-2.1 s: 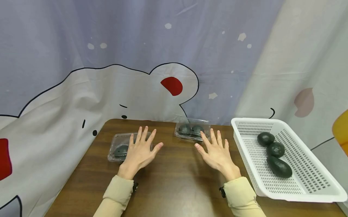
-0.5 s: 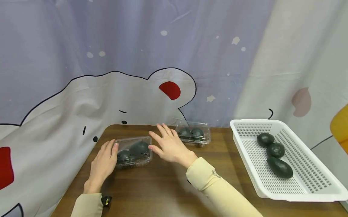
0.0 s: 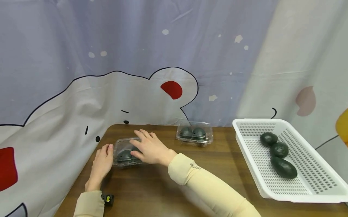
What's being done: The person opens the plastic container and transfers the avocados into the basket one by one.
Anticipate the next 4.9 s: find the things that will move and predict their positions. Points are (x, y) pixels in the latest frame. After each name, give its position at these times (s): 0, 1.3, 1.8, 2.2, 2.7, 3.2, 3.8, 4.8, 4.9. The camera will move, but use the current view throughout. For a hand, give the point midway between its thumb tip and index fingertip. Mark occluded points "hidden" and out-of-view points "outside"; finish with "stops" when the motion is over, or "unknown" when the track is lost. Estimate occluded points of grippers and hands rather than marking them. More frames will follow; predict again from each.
left hand: (111, 143) (113, 155) (115, 156) (115, 156) (115, 156) (120, 152) stops
right hand: (131, 146) (112, 164) (112, 166) (113, 165) (112, 157) (118, 160) (138, 160) (142, 152) (141, 149)

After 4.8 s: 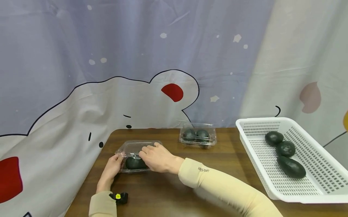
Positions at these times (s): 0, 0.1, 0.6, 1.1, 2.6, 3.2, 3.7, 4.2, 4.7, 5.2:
right hand: (145, 156) (145, 152) (144, 138) (147, 125) (154, 130) (151, 132) (145, 133) (142, 146) (145, 155) (144, 159)

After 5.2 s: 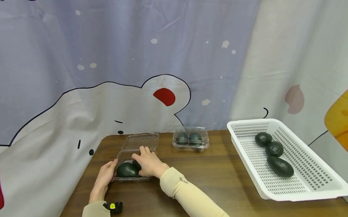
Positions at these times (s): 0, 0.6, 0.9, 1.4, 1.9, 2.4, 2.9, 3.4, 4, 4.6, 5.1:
dark green avocado: (141, 163) (140, 162) (142, 157) (171, 145) (210, 128) (246, 120) (253, 133) (254, 144) (254, 146) (251, 148) (251, 148)
right hand: (136, 165) (134, 164) (138, 160) (167, 147) (206, 131) (238, 123) (247, 136) (248, 144) (246, 143) (243, 135) (246, 137)

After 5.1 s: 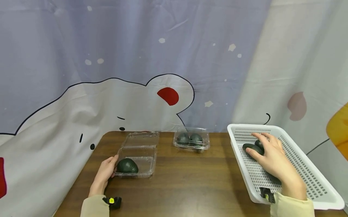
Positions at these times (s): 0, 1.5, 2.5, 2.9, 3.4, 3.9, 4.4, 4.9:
dark green avocado: (127, 166) (127, 166) (127, 165) (126, 165) (125, 165) (125, 165) (129, 158) (137, 152)
right hand: (247, 140) (161, 153) (129, 160) (126, 162) (123, 163) (124, 162) (127, 155) (135, 150)

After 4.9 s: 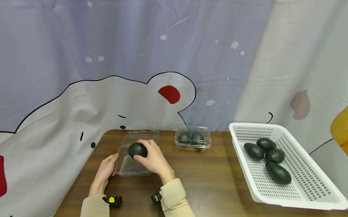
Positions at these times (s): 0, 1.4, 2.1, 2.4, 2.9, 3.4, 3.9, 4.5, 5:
dark green avocado: (138, 151) (168, 144) (185, 143) (197, 146) (229, 144) (245, 146) (255, 157) (256, 163) (256, 164)
right hand: (136, 148) (165, 140) (183, 140) (193, 142) (224, 141) (239, 144) (249, 154) (251, 161) (252, 163)

